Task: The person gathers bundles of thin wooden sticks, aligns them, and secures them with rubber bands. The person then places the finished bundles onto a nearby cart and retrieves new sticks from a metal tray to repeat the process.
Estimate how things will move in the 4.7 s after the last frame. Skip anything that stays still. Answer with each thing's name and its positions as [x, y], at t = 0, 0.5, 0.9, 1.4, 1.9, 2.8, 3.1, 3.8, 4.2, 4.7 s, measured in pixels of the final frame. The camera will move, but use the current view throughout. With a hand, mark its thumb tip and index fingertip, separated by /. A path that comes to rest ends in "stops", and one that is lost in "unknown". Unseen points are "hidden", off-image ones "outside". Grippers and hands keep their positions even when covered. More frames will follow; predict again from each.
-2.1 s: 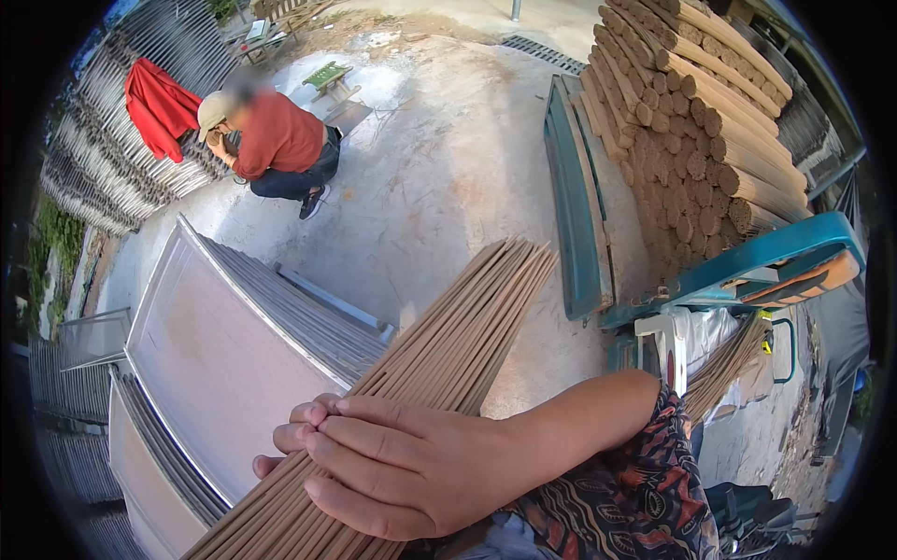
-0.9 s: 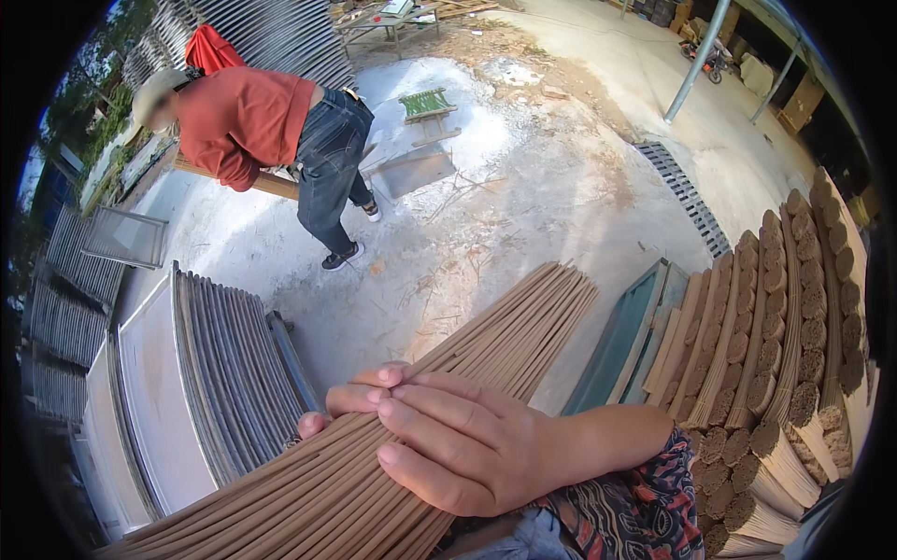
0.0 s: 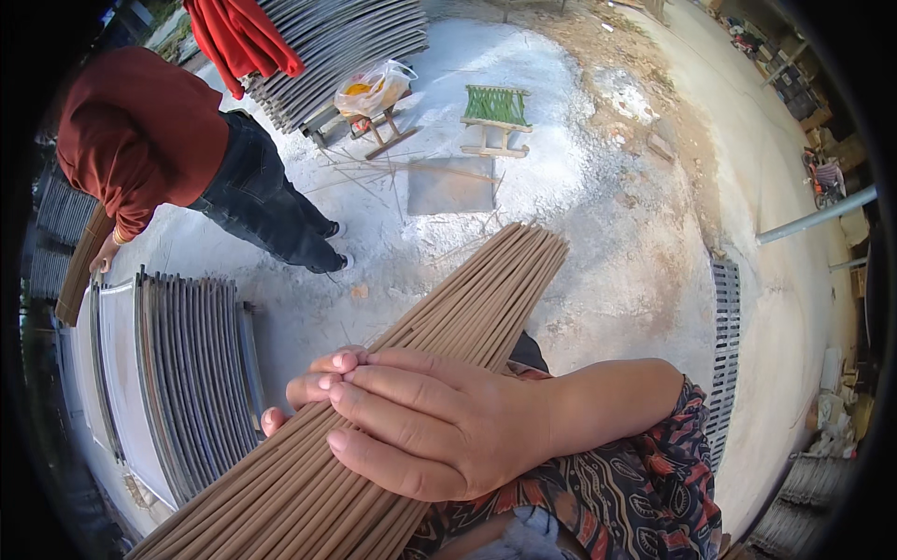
bundle of thin wooden sticks: [381, 413] [434, 125] [352, 75] [299, 61] [289, 46] [363, 182] [383, 258] [427, 279] [440, 208] [435, 203]
left hand: [290, 455]/[259, 411] [329, 184]/[307, 139] [295, 103]/[284, 87] [277, 82]/[262, 75] [283, 41]/[263, 52] [381, 182]/[364, 205] [393, 258]/[388, 279] [436, 231]/[428, 264] [458, 171]/[433, 201] [458, 174]/[431, 214]
right hand: [372, 452]/[345, 435] [421, 129]/[396, 97] [325, 68]/[304, 56] [282, 59]/[261, 53] [288, 28]/[269, 31] [369, 162]/[347, 172] [393, 239]/[371, 251] [442, 225]/[404, 253] [463, 174]/[423, 212] [461, 174]/[419, 217]

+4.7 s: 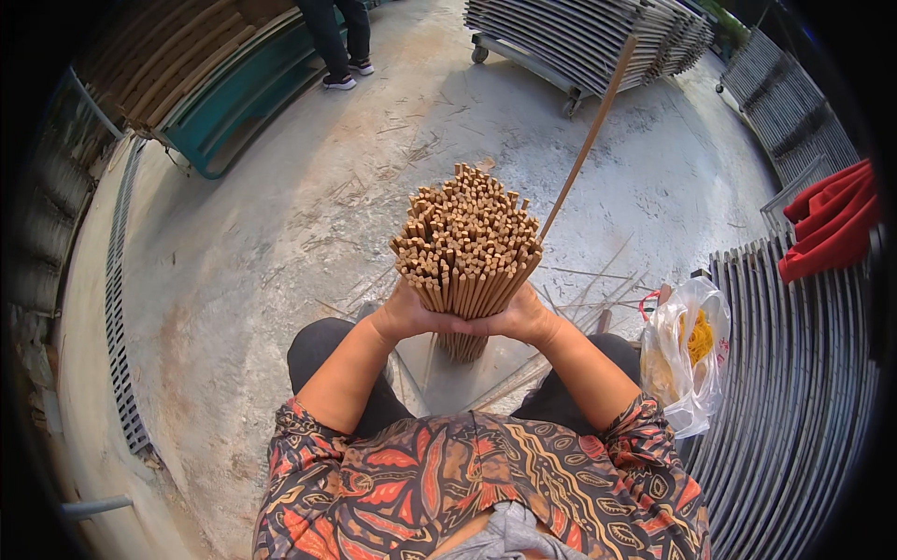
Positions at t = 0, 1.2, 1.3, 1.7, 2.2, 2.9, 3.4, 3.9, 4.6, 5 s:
bundle of thin wooden sticks: [465, 273] [503, 295] [510, 301] [532, 303] [542, 309] [488, 276] [422, 215] [537, 281] [536, 320] [524, 327]
left hand: [464, 329]/[460, 257] [518, 351]/[506, 287] [517, 355]/[510, 281] [546, 355]/[536, 274] [556, 360]/[528, 220] [507, 323]/[485, 241] [450, 272]/[412, 183] [575, 316]/[539, 152] [548, 386]/[535, 272] [538, 379]/[517, 288]
right hand: [463, 335]/[473, 244] [507, 352]/[510, 243] [509, 353]/[519, 240] [513, 349]/[555, 241] [524, 349]/[555, 234] [467, 331]/[494, 231] [399, 281]/[438, 150] [498, 297]/[574, 167] [518, 373]/[538, 270] [503, 374]/[523, 289]

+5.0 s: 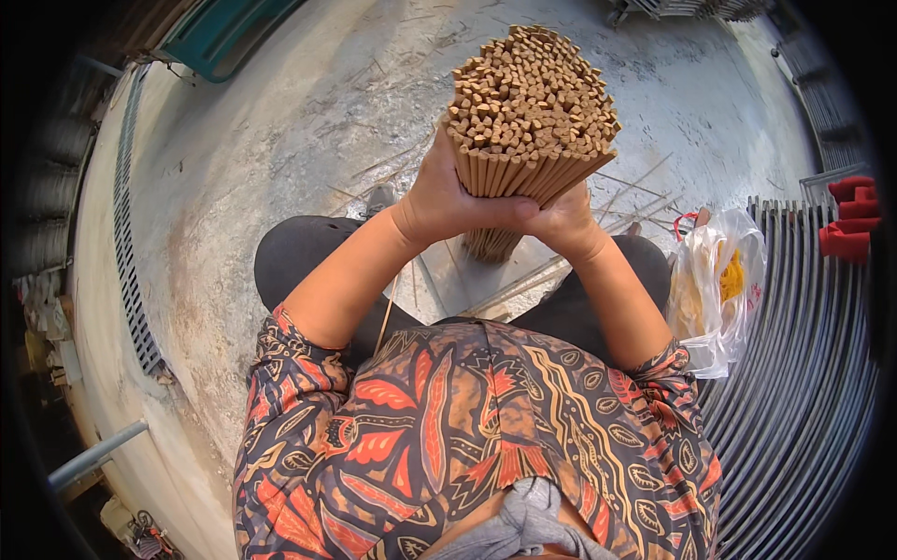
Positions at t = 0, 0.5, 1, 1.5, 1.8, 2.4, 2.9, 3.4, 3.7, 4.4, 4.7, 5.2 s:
bundle of thin wooden sticks: [519, 154] [416, 198] [527, 141] [568, 150] [524, 206] [516, 205] [416, 236] [377, 260] [374, 279] [374, 288] [385, 281] [393, 290]
single thin wooden stick: hidden hidden hidden hidden hidden hidden hidden hidden hidden [621, 235] [743, 178] hidden
left hand: [533, 212]/[508, 106] [444, 254]/[402, 168] [553, 217]/[531, 115] [604, 224]/[568, 90] [521, 288]/[544, 177] [512, 281]/[532, 178] [430, 312]/[407, 158] [278, 227]/[370, 164] [287, 207]/[383, 191] [284, 229]/[371, 208] [291, 227]/[376, 208] [293, 253]/[391, 248]
right hand: [491, 216]/[522, 123] [410, 279]/[418, 147] [498, 216]/[538, 87] [524, 219]/[582, 102] [488, 272]/[556, 151] [497, 271]/[536, 143] [431, 306]/[437, 160] [465, 307]/[455, 255] [459, 303]/[434, 294] [737, 263]/[767, 239] unknown

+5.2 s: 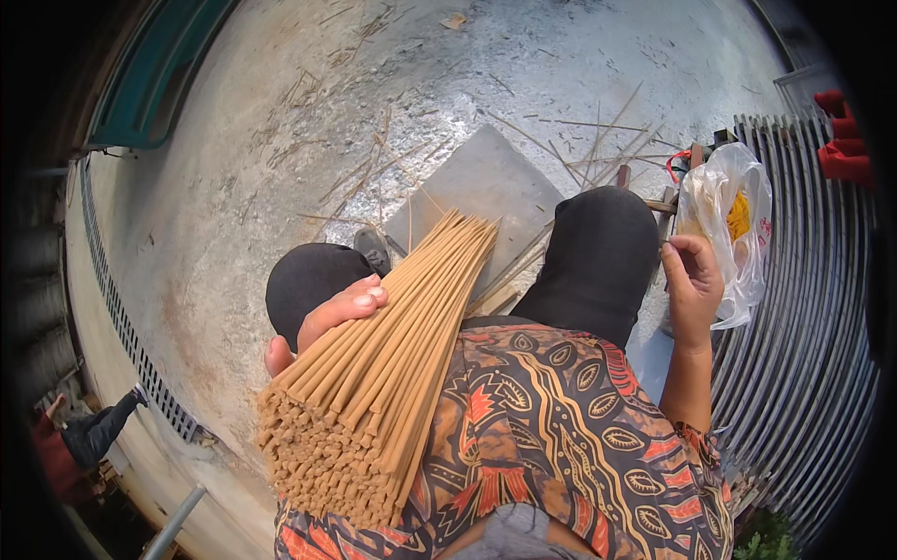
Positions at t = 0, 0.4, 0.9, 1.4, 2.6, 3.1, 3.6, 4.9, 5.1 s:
bundle of thin wooden sticks: [385, 350] [400, 357] [411, 383] [424, 388] [440, 386] [431, 361] [394, 350] [453, 346] [432, 349]
single thin wooden stick: hidden hidden hidden hidden [641, 72] [641, 199] hidden hidden hidden
single thin wooden stick: hidden hidden hidden hidden hidden hidden hidden [543, 66] [613, 183]
left hand: [271, 339]/[368, 310] [314, 359]/[392, 333] [396, 422]/[369, 383] [428, 453]/[393, 414] [393, 429]/[381, 403] [353, 411]/[351, 364] [326, 420]/[313, 376] [334, 397]/[361, 349] [332, 396]/[355, 346]
right hand: [665, 251]/[669, 245] [500, 256]/[478, 227] [405, 271]/[382, 279] [427, 301]/[398, 322] [625, 60]/[607, 55] [661, 225]/[655, 217] [548, 119]/[534, 115] [568, 101]/[559, 95] [618, 189]/[613, 174]

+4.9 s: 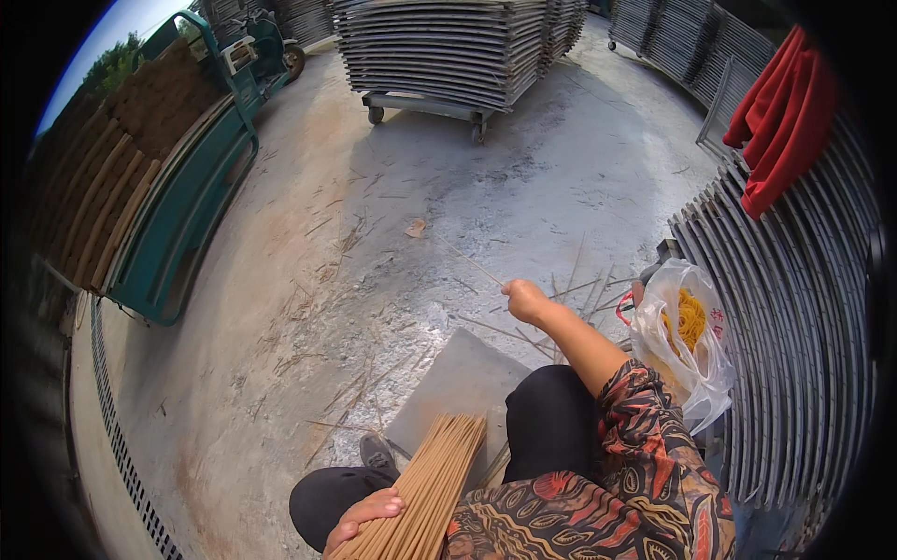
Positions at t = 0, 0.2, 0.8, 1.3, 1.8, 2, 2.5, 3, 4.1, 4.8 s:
bundle of thin wooden sticks: [421, 504] [406, 507] [401, 510] [390, 503] [410, 433] [426, 437] [463, 415] [453, 404] [454, 420] [460, 429]
single thin wooden stick: [485, 274] [567, 352] hidden hidden hidden hidden hidden hidden hidden hidden
left hand: [344, 536]/[360, 506] [342, 534]/[355, 504] [308, 504]/[378, 483] [325, 492]/[359, 448] [474, 469]/[413, 414] [473, 474]/[426, 419] [492, 471]/[425, 370] [483, 460]/[418, 334] [485, 462]/[442, 401] [510, 478]/[473, 425]
right hand: [510, 299]/[503, 295] [572, 355]/[565, 344] [472, 495]/[436, 415] [425, 525]/[388, 443] [446, 475]/[397, 387] [457, 478]/[397, 379] [454, 468]/[442, 386] [457, 445]/[445, 389] [453, 471]/[445, 363] [481, 479]/[441, 373]

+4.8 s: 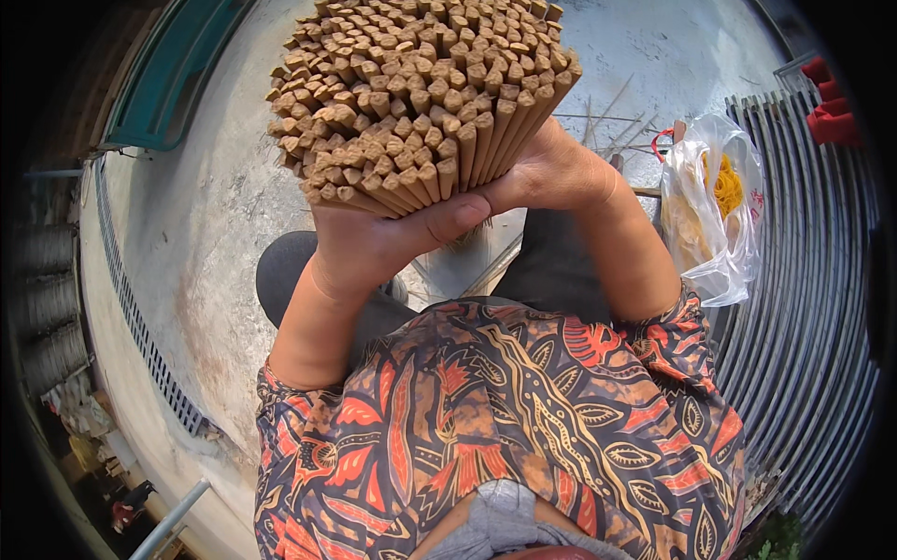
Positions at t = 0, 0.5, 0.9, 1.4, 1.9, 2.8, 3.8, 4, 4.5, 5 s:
bundle of thin wooden sticks: [428, 133] [382, 146] [375, 186] [382, 218] [369, 225] [360, 229] [393, 224] [385, 224] [376, 241] [360, 263]
yellow rubber band: hidden hidden hidden hidden hidden hidden hidden hidden [727, 183] [389, 135]
left hand: [484, 210]/[443, 121] [420, 231]/[394, 126] [399, 256]/[377, 131] [403, 307]/[366, 155] [387, 350]/[333, 125] [335, 345]/[274, 161] [319, 307]/[301, 177] [308, 296]/[304, 182] [282, 197]/[345, 162] [337, 266]/[388, 152]
right hand: [449, 221]/[420, 78] [399, 259]/[449, 64] [404, 266]/[410, 99] [392, 288]/[395, 105] [389, 302]/[389, 115] [728, 164]/[729, 158] [697, 190]/[702, 194] [706, 191]/[709, 193] [728, 173]/[726, 174] [401, 114]/[382, 97]

